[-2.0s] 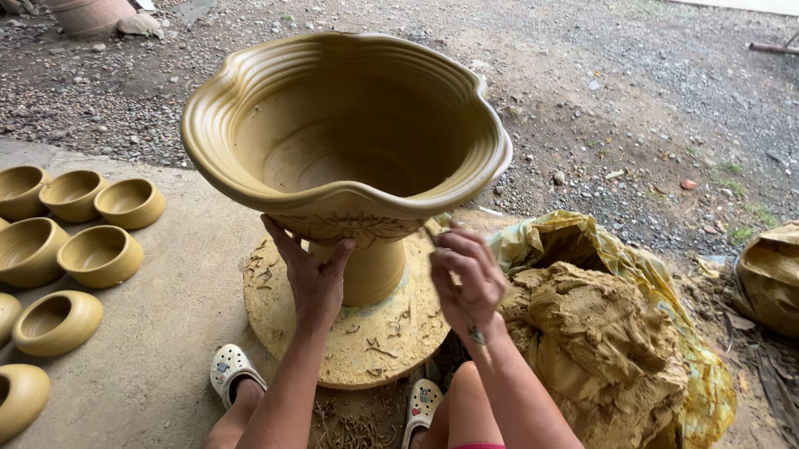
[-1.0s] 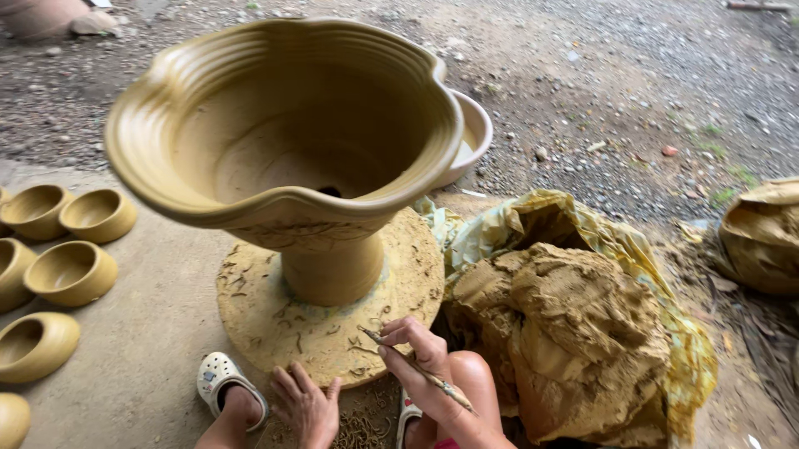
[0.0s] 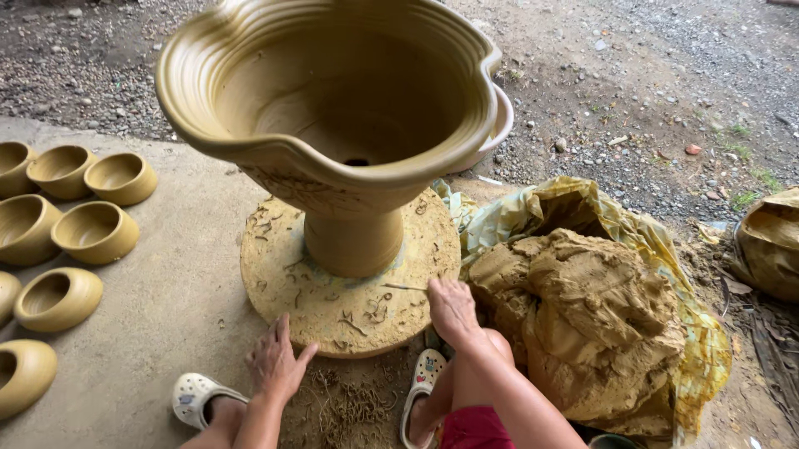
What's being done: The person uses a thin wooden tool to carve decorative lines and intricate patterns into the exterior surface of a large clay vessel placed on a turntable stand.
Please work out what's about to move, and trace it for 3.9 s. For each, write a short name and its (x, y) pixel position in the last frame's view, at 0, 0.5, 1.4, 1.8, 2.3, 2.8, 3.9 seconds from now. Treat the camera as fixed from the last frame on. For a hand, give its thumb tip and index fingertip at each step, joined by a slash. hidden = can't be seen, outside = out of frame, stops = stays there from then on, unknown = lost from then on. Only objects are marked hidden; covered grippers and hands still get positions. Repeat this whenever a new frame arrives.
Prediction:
thin wooden carving tool: (412, 288) (417, 276) (430, 260) (430, 260) (430, 260) (422, 257) (392, 317)
left hand: (317, 345)/(281, 315) (289, 382)/(260, 343) (309, 342)/(272, 314) (331, 342)/(328, 329) (353, 346)/(346, 349) (338, 344)/(312, 309) (338, 364)/(333, 356)
right hand: (436, 289)/(435, 295) (445, 289)/(432, 282) (387, 301)/(376, 288) (371, 339)/(358, 335) (410, 327)/(398, 313) (418, 284)/(423, 276) (408, 320)/(386, 315)

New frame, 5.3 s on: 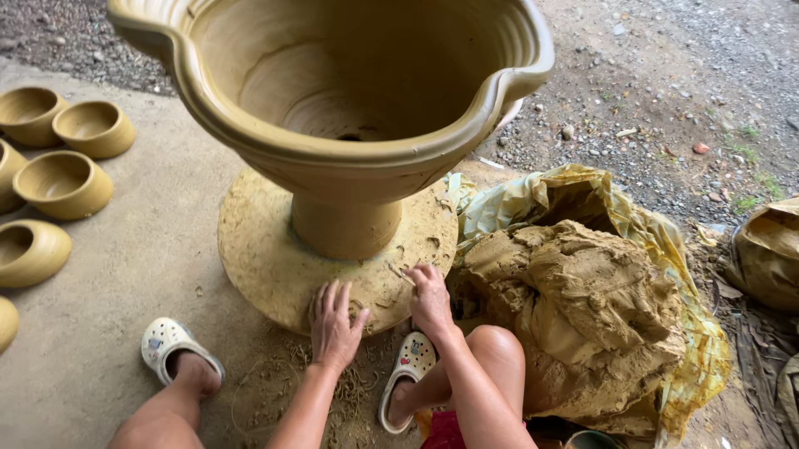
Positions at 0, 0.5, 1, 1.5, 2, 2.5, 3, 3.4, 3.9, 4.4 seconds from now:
thin wooden carving tool: (401, 274) (404, 268) (361, 285) (395, 267) (426, 251) (406, 252) (386, 253) (376, 281) (354, 330) (347, 341)
left hand: (368, 307)/(347, 278) (367, 305)/(350, 277) (360, 314)/(345, 287) (350, 342)/(320, 310) (338, 333)/(302, 299) (357, 349)/(341, 306) (379, 309)/(374, 295) (364, 327)/(353, 292) (330, 330)/(326, 328) (335, 364)/(332, 348)
right hand: (418, 286)/(404, 274) (429, 287)/(416, 265) (392, 293)/(374, 266) (412, 298)/(399, 280) (447, 276)/(439, 245) (410, 296)/(390, 280) (417, 248)/(403, 240) (397, 277)/(388, 264) (384, 322)/(368, 319) (378, 308)/(362, 296)

